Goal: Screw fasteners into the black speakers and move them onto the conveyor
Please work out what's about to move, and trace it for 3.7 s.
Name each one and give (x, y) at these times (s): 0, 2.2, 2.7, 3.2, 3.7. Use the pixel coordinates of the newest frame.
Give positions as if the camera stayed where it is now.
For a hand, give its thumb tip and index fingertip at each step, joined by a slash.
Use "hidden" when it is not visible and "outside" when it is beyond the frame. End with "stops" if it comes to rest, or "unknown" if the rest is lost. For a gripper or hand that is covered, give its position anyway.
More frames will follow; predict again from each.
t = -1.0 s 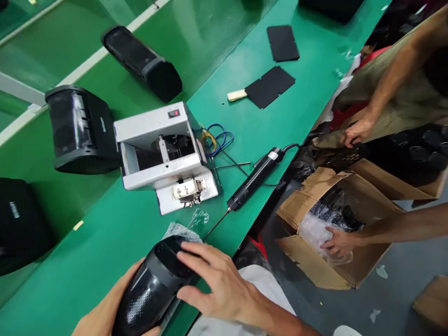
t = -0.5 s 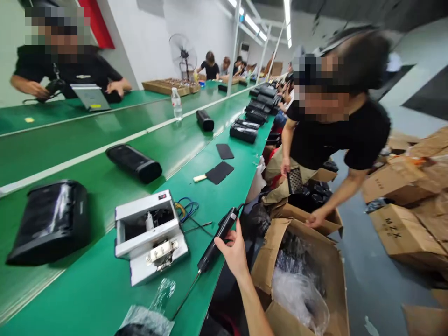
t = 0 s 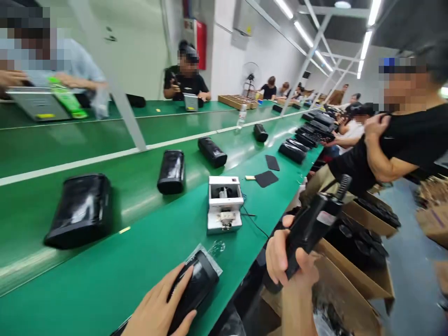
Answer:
black speaker with mesh grille: (178, 301) hidden (164, 316) (156, 320) (165, 322)
black corded electric screwdriver: (308, 229) hidden (280, 185) (240, 184) (186, 212)

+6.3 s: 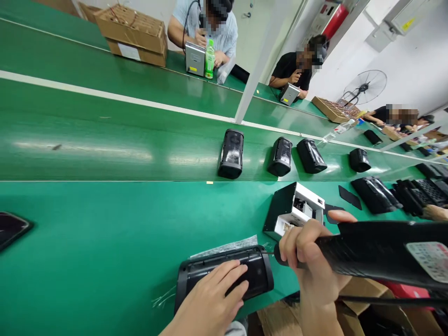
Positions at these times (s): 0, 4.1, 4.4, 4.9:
black speaker with mesh grille: (224, 281) hidden hidden (215, 279)
black corded electric screwdriver: (374, 252) hidden outside (393, 246)

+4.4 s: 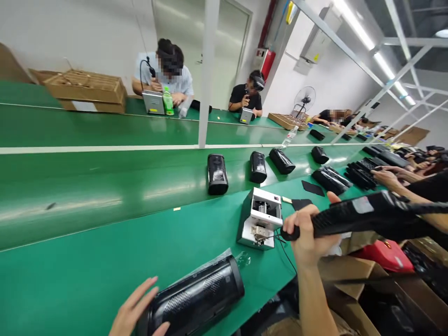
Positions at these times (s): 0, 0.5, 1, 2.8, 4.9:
black speaker with mesh grille: hidden (191, 310) (200, 303) (195, 300) (189, 290)
black corded electric screwdriver: (341, 217) (303, 218) (197, 235) (353, 228) (343, 322)
right hand: (301, 209)/(323, 197) (273, 215)/(289, 203) (120, 279)/(144, 235) (308, 215)/(338, 207) (313, 313)/(317, 308)

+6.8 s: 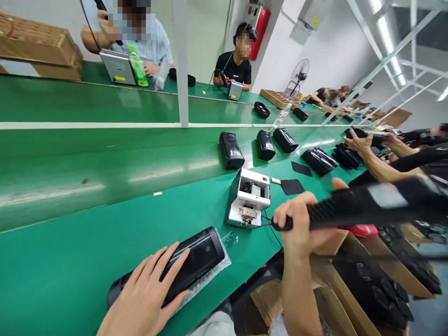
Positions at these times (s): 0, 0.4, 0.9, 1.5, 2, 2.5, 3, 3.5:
black speaker with mesh grille: (168, 273) (168, 273) (177, 269) (177, 270) (178, 270) (178, 270) (170, 276) (173, 275)
black corded electric screwdriver: (354, 207) (296, 187) (265, 329) hidden hidden (289, 276) (293, 189) (326, 204)
left hand: (178, 282)/(188, 250) (180, 280)/(189, 250) (188, 281)/(190, 251) (191, 285)/(191, 251) unknown
right hand: (295, 203)/(302, 202) (263, 194)/(281, 181) (215, 330)/(261, 277) unknown

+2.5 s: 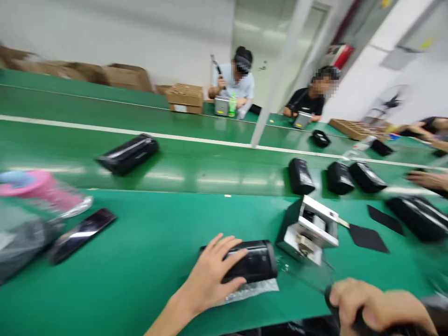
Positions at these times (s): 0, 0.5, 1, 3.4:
black speaker with mesh grille: (239, 262) (230, 265) (231, 265) (233, 263)
black corded electric screwdriver: (378, 322) (385, 231) (446, 262) hidden
left hand: (239, 273)/(243, 250) (210, 274)/(204, 244) (213, 277)/(207, 246) (215, 285)/(207, 250)
right hand: (401, 315)/(376, 309) (342, 220)/(365, 216) (362, 232)/(390, 231) unknown

